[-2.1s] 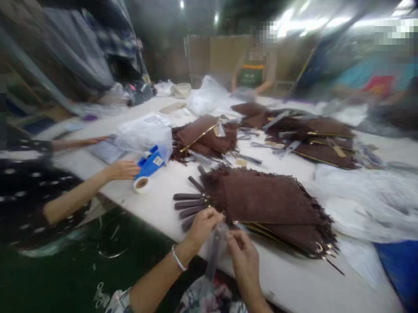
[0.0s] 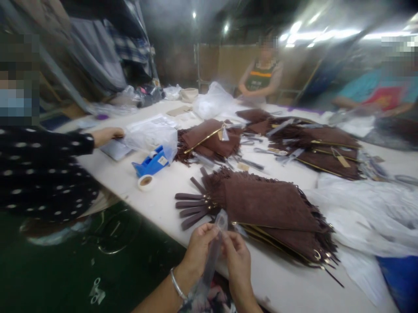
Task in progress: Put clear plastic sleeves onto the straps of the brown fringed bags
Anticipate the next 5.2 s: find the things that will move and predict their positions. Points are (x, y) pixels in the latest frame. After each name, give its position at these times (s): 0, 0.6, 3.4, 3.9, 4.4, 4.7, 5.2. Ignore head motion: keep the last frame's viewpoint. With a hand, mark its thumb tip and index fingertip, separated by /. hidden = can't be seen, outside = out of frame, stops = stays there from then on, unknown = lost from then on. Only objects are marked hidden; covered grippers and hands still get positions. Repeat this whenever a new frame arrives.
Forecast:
long clear plastic sleeve: (213, 253) (219, 246) hidden hidden (211, 265) (216, 234) (201, 271)
right hand: (226, 234)/(223, 238) (226, 238)/(221, 235) outside outside (296, 293)/(287, 285) (223, 232)/(217, 235) (228, 233)/(217, 230)

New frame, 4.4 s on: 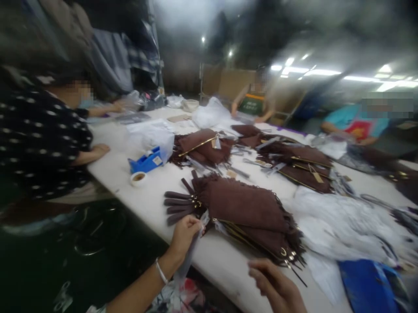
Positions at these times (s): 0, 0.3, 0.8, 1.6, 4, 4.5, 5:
long clear plastic sleeve: (190, 252) (199, 225) (181, 257) (194, 247) (208, 249) (205, 258) (202, 258)
left hand: (205, 223)/(203, 225) (201, 222)/(199, 223) (201, 224)/(200, 222) (202, 222)/(201, 226) (208, 230)/(205, 229) (206, 231)/(207, 234) (205, 230)/(206, 228)
right hand: (259, 276)/(254, 271) (204, 223)/(199, 225) (209, 226)/(200, 223) (210, 227)/(209, 224) (213, 230)/(208, 233) (212, 231)/(206, 228) (208, 230)/(204, 225)

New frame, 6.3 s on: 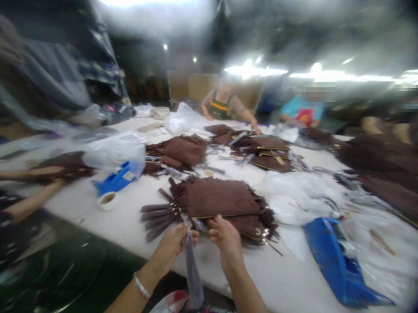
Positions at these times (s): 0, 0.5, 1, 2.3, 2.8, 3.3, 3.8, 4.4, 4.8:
right hand: (214, 216)/(210, 220) (236, 207)/(232, 208) (309, 175)/(297, 170) (303, 239)/(305, 252) (294, 254)/(295, 249) (301, 253)/(300, 255) (306, 254)/(301, 248) (301, 253)/(299, 257) (307, 255)/(301, 256)

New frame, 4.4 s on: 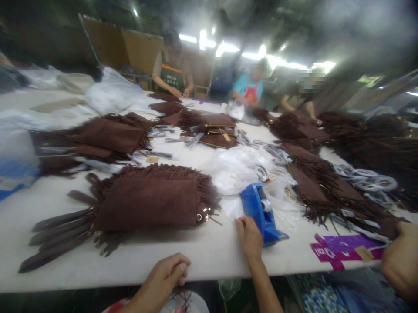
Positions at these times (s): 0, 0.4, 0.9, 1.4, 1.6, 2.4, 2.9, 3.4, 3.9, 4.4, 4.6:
small translucent wrapping sheet: hidden (232, 215) (233, 221) (200, 256) (178, 270) (95, 288) outside outside (9, 285) outside (61, 308)
left hand: (187, 264)/(191, 268) (231, 231)/(236, 222) (227, 225)/(237, 212) (202, 256)/(197, 259) (181, 257)/(176, 270) (84, 279)/(90, 295) outside outside outside outside/(66, 310) (61, 305)/(61, 308)
right hand: (239, 220)/(239, 223) (243, 221)/(240, 222) (245, 241)/(242, 247) (213, 248)/(212, 248) (192, 254)/(193, 260) (110, 274)/(118, 284) outside outside (24, 272)/(53, 259) (63, 302)/(79, 312) (82, 275)/(92, 281)

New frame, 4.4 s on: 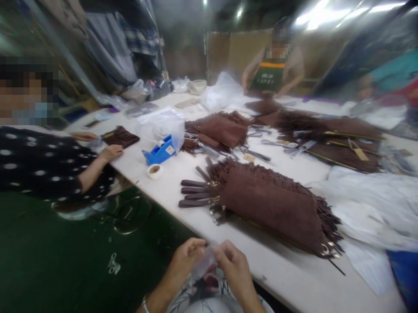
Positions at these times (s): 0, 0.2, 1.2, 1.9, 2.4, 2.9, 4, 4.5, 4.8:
small translucent wrapping sheet: (205, 260) (209, 249) (199, 238) (200, 242) stops
left hand: (205, 250)/(206, 250) (211, 247)/(205, 247) (201, 238)/(200, 236) (205, 241)/(203, 236) (205, 238)/(204, 235) (208, 240)/(206, 237) (210, 239)/(207, 235) (208, 236)/(203, 240) (208, 231)/(207, 241)
right hand: (214, 247)/(219, 261) (222, 236)/(224, 244) (213, 216)/(217, 226) (215, 215)/(219, 227) (216, 215)/(223, 227) (219, 215)/(222, 227) (218, 217)/(223, 229) (223, 215)/(227, 228) (226, 215)/(228, 228)

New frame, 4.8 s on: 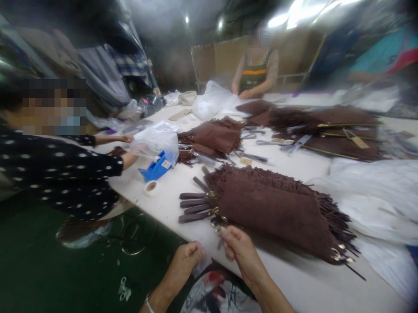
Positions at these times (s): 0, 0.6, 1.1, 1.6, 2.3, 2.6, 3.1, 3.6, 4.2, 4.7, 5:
small translucent wrapping sheet: (203, 262) (199, 246) (205, 246) (214, 260) (210, 256) (209, 252) (203, 252) (207, 252) (193, 259) stops
left hand: (207, 248)/(209, 259) (203, 239)/(203, 237) (204, 231)/(204, 231) (208, 253)/(209, 254) (201, 255)/(208, 254) (209, 258)/(213, 252) (202, 248)/(204, 251) (196, 255)/(196, 263) (193, 254)/(190, 265) stops
right hand: (224, 228)/(228, 242) (225, 234)/(226, 244) (210, 262)/(214, 251) (222, 254)/(229, 269) (215, 256)/(218, 267) (218, 252)/(216, 263) (208, 266)/(211, 259) (222, 246)/(222, 241) (223, 234)/(224, 228) (215, 236)/(214, 234) (212, 236)/(214, 238)

